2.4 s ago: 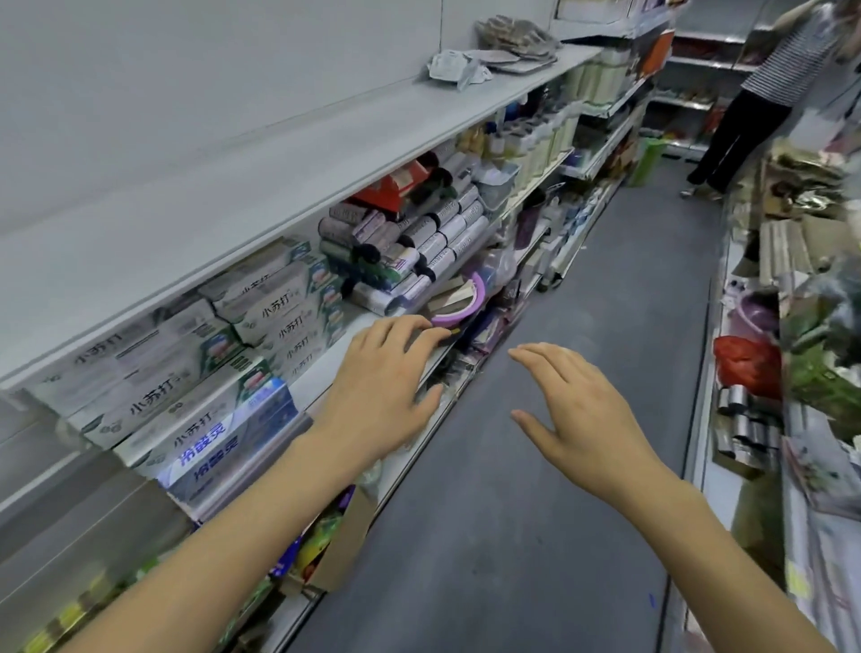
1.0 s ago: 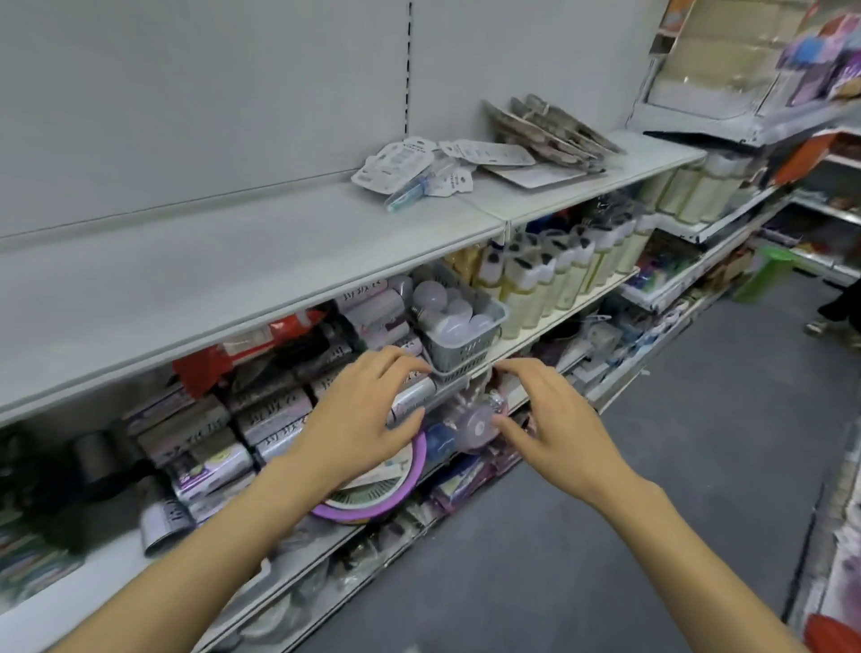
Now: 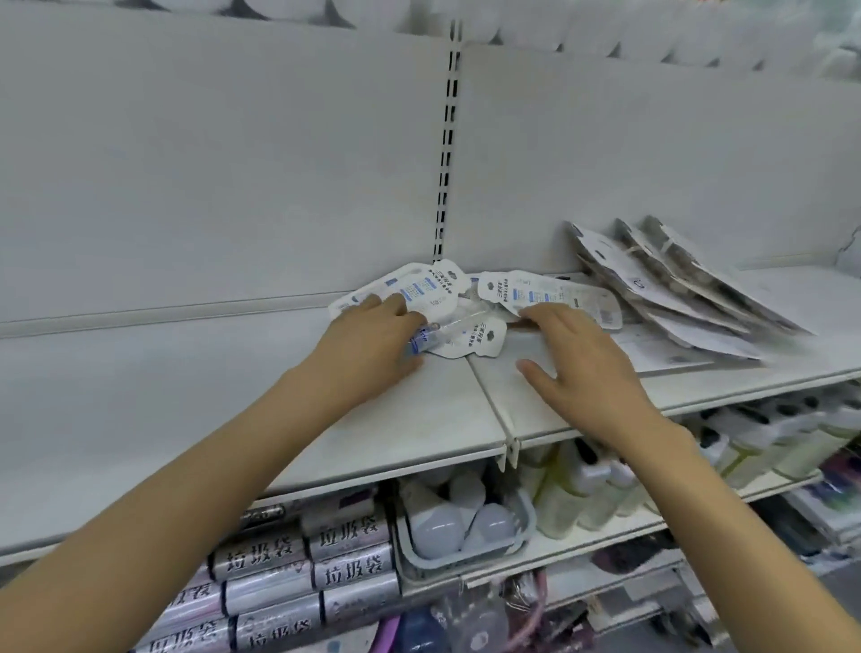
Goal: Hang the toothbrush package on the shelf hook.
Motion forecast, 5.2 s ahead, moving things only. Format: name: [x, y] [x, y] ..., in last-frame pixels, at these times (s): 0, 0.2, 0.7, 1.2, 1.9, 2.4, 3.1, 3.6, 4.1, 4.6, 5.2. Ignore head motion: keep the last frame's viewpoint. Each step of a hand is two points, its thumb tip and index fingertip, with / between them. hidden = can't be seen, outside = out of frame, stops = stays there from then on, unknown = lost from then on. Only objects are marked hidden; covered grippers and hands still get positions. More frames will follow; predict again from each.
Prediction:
toothbrush in slim clear case: [444, 330] [454, 330] [402, 297] [136, 365] hidden hidden hidden hidden hidden hidden hidden
yellow bear package with blue toothbrush: [549, 298] [543, 296] [520, 240] [302, 260] hidden hidden hidden hidden hidden hidden hidden
left hand: [420, 352]/[418, 324] [419, 348]/[421, 324] [371, 331]/[374, 308] [129, 435]/[116, 395] unknown
right hand: [523, 364]/[523, 317] [550, 333]/[543, 290] [548, 263]/[551, 263] [326, 286]/[337, 275] unknown

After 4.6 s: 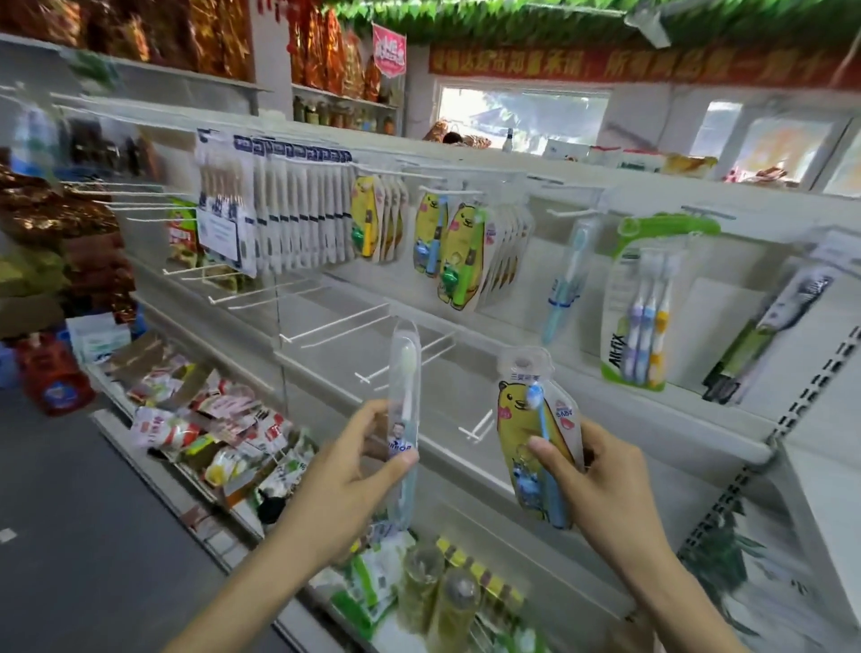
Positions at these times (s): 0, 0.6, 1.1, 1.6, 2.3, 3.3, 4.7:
toothbrush in slim clear case: [402, 424] [480, 321] [514, 298] [550, 288] [557, 278] [554, 285] [554, 285]
yellow bear package with blue toothbrush: [538, 438] [553, 397] [553, 402] [575, 425] [581, 417] [371, 290] [346, 225]
left hand: [412, 454]/[416, 416] [486, 357]/[487, 314] [518, 333]/[522, 290] [553, 319]/[552, 290] [548, 307]/[531, 294] [355, 361]/[358, 343] [329, 284]/[336, 270]
right hand: [533, 439]/[538, 449] [556, 404]/[568, 382] [555, 408]/[568, 383] [576, 435]/[585, 411] [580, 431]/[589, 403] [372, 281]/[382, 265] [347, 215]/[353, 204]

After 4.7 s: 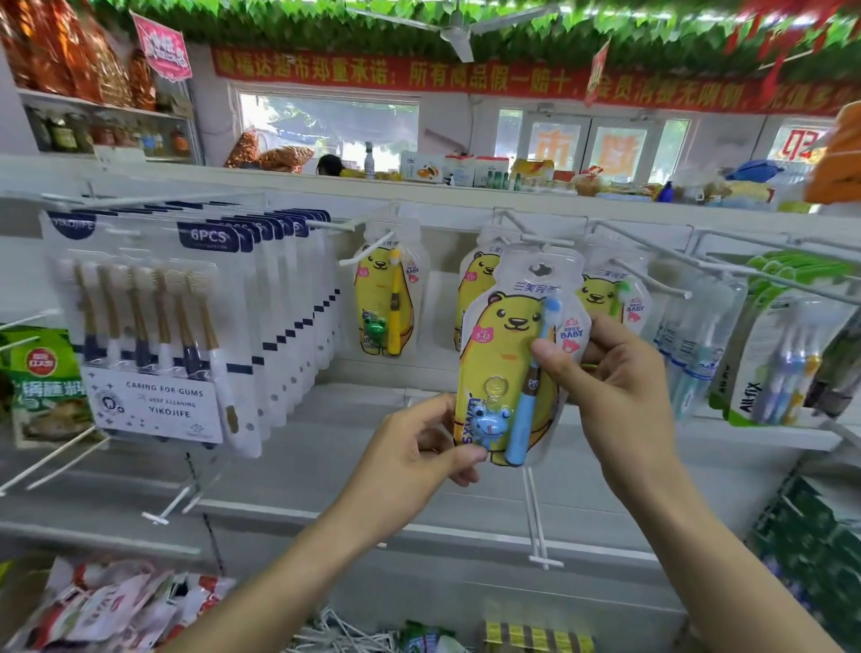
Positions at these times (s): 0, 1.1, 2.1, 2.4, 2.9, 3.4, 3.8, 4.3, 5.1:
yellow bear package with blue toothbrush: [518, 357] [488, 300] [490, 296] [490, 296] [490, 296] hidden hidden hidden hidden
left hand: [482, 449]/[488, 424] [469, 354]/[471, 344] [456, 433]/[459, 396] [522, 493]/[532, 441] outside outside outside outside outside
right hand: [535, 346]/[537, 324] [500, 279]/[509, 286] [523, 434]/[516, 388] [632, 524]/[603, 463] outside outside unknown

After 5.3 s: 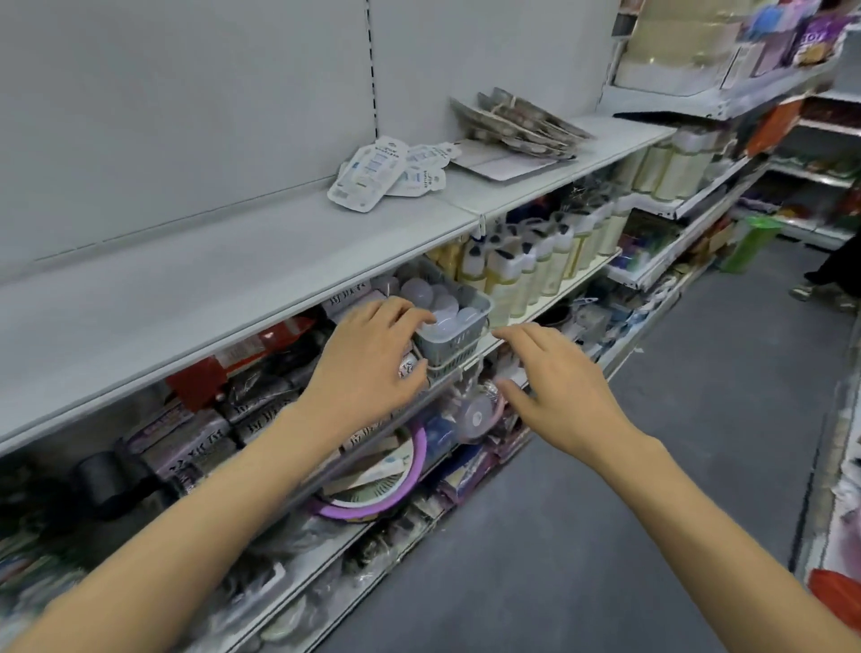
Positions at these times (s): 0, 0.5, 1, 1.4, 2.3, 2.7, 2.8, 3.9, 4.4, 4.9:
yellow bear package with blue toothbrush: [414, 179] [414, 179] [406, 178] [411, 156] [384, 121] [309, 161] [277, 176] hidden hidden hidden
yellow bear package with blue toothbrush: [369, 174] [369, 174] [379, 158] [402, 147] [322, 185] [226, 262] [181, 300] hidden hidden hidden
left hand: [419, 359]/[423, 321] [418, 215]/[414, 178] [405, 185]/[399, 152] [380, 160]/[394, 141] [349, 179]/[326, 153] [256, 252]/[231, 242] [213, 290]/[177, 283] unknown
right hand: [497, 380]/[499, 333] [495, 269]/[491, 233] [468, 190]/[462, 163] [448, 168]/[438, 137] [406, 155]/[408, 145] [341, 195]/[338, 169] [310, 207]/[309, 182] unknown

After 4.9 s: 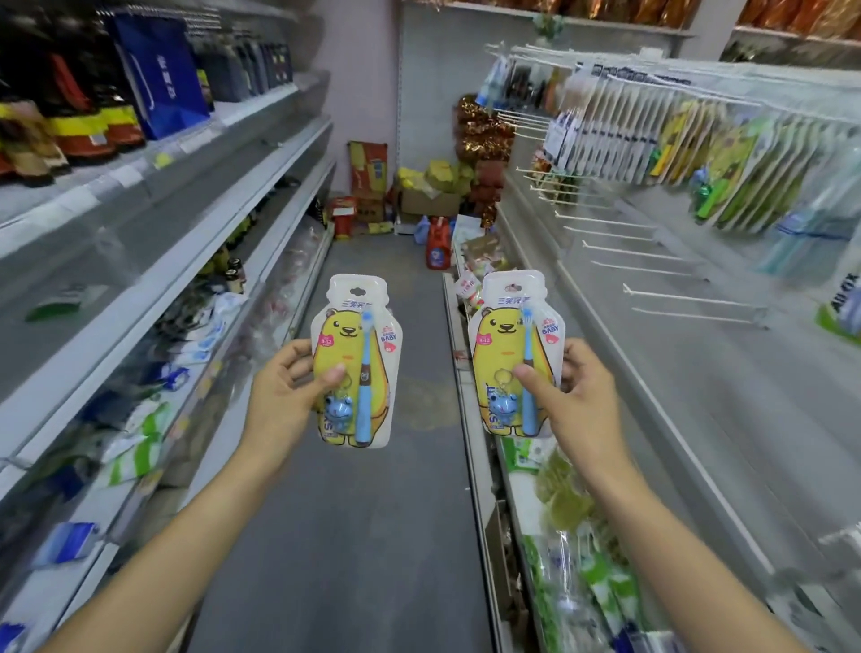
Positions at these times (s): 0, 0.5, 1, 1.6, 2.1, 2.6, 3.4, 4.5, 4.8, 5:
yellow bear package with blue toothbrush: [515, 354] [440, 239] [442, 183] [491, 146] [508, 105] [503, 74] [525, 69] [545, 68] [549, 67] [555, 75]
yellow bear package with blue toothbrush: [355, 362] [347, 253] [384, 216] [459, 193] [514, 180] [529, 175] [541, 186] [550, 194] stops
left hand: [343, 367]/[333, 349] [339, 257]/[334, 244] [379, 218]/[376, 208] [451, 194]/[451, 185] [507, 178]/[513, 173] [522, 174]/[531, 169] [533, 185]/[541, 181] [541, 192]/[552, 191] stops
right hand: [517, 369]/[530, 350] [453, 264]/[465, 255] [464, 219]/[478, 207] [518, 189]/[530, 177] [559, 167]/[575, 156] [572, 137]/[587, 125] [596, 131]/[614, 120] [619, 130]/[635, 118] [626, 124]/[644, 115] [633, 127]/[650, 121]

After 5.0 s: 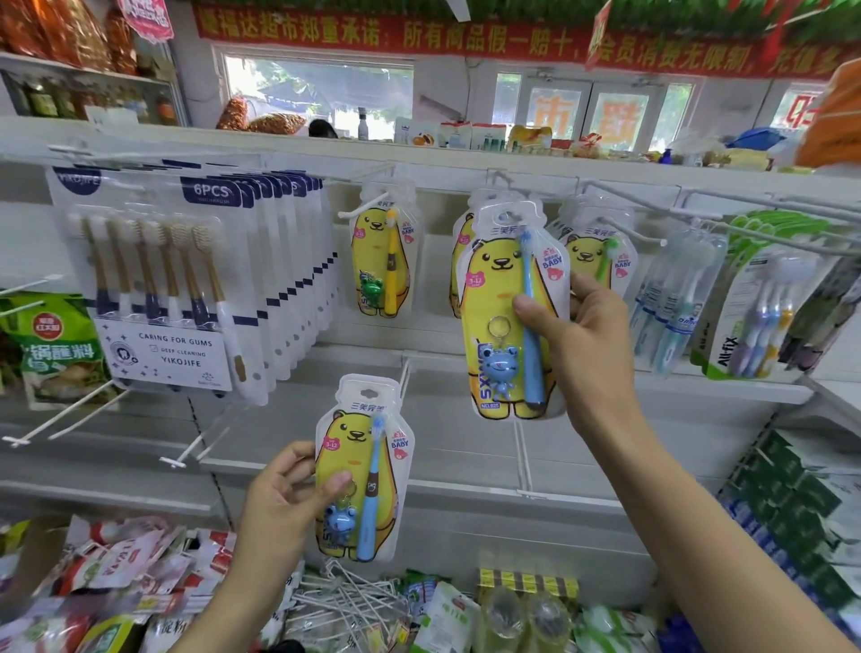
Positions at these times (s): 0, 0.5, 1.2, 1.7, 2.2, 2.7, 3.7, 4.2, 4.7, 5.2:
yellow bear package with blue toothbrush: [515, 310] [486, 277] [479, 253] [475, 225] stops
yellow bear package with blue toothbrush: [363, 469] [360, 468] [362, 459] [386, 465] [437, 456] [481, 417] [504, 313] [504, 306] [509, 311] [497, 293]
left hand: [353, 484]/[342, 457] [356, 476]/[335, 454] [353, 472]/[335, 446] [373, 476]/[362, 450] [425, 460]/[411, 436] [449, 528]/[454, 496] [463, 404]/[462, 398] [465, 394]/[472, 381] [474, 404]/[481, 388] [467, 369]/[475, 358]
right hand: [516, 300]/[524, 278] [496, 279]/[509, 267] [484, 259]/[489, 253] [464, 339]/[478, 339] [447, 425]/[445, 411] [500, 392]/[497, 371] [518, 288]/[521, 267] [518, 281]/[521, 265] [527, 279]/[525, 260] [507, 265]/[511, 257]

